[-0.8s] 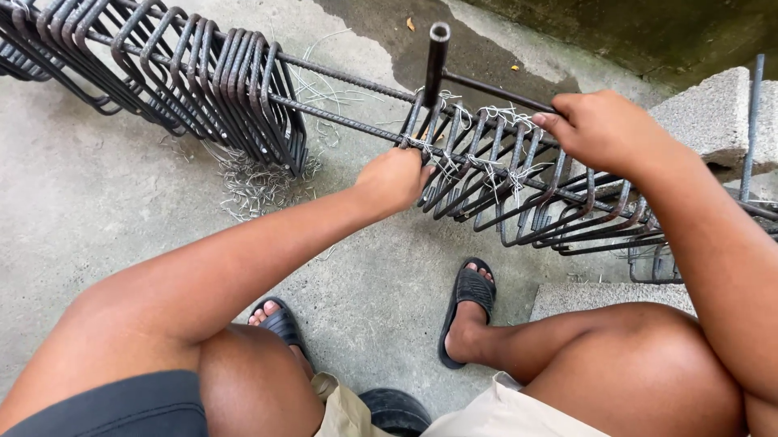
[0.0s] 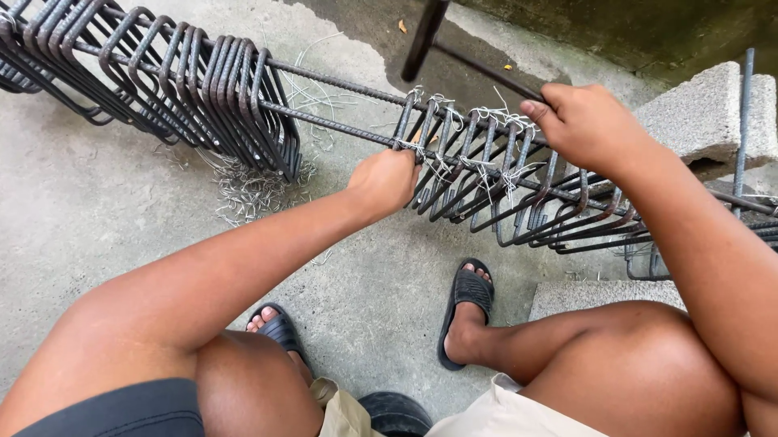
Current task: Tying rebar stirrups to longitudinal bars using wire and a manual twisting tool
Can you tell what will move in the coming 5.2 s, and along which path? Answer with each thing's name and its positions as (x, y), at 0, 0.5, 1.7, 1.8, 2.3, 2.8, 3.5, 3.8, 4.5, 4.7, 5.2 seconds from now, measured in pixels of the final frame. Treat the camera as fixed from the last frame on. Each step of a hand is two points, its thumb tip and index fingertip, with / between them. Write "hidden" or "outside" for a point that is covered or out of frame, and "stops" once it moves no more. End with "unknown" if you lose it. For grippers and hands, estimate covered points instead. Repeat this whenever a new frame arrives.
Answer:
T-shaped steel pipe tool: (457, 57) (467, 79) (463, 83) (468, 65) (464, 73) (452, 111) (458, 105) (455, 85) (485, 94) (500, 59) (521, 23)
left hand: (414, 168)/(402, 179) (416, 168)/(403, 175) (414, 175)/(407, 180) (415, 175)/(407, 179) (413, 178)/(410, 187) (410, 204)/(408, 170) (416, 192)/(410, 185) (418, 169)/(407, 183) (431, 216)/(414, 167) (439, 215)/(420, 159) (438, 155)/(425, 163)
right hand: (527, 102)/(547, 127) (528, 127)/(546, 142) (520, 136)/(538, 153) (519, 126)/(537, 146) (520, 127)/(544, 148) (518, 145)/(545, 162) (519, 137)/(546, 173) (520, 118)/(552, 150) (550, 120)/(577, 151) (552, 112)/(562, 149) (572, 84)/(594, 132)

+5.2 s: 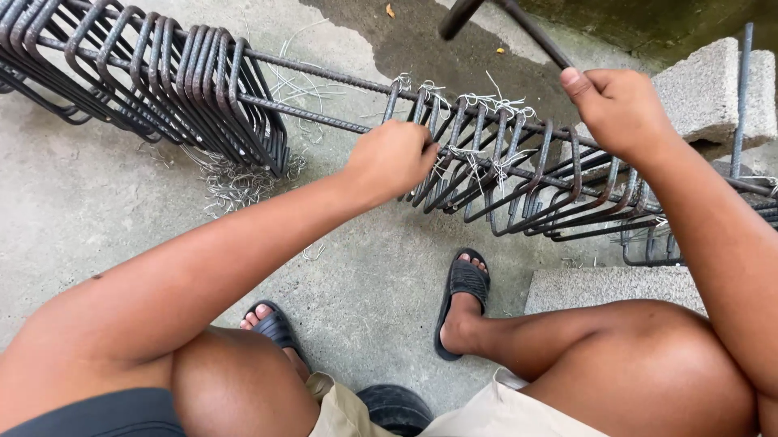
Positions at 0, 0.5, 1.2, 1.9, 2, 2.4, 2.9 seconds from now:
T-shaped steel pipe tool: (511, 10) (503, 43) (473, 78) (475, 92) (470, 99) (489, 75) (467, 92)
left hand: (429, 150)/(416, 158) (420, 138)/(418, 141) (438, 138)/(423, 145) (430, 150)/(418, 157) (424, 138)/(414, 149) (421, 202)/(407, 153) (428, 215)/(417, 160)
right hand: (565, 72)/(588, 121) (563, 92)/(586, 134) (538, 123)/(553, 154) (538, 125)/(565, 160) (535, 125)/(566, 159) (563, 103)/(595, 140) (535, 117)/(567, 151)

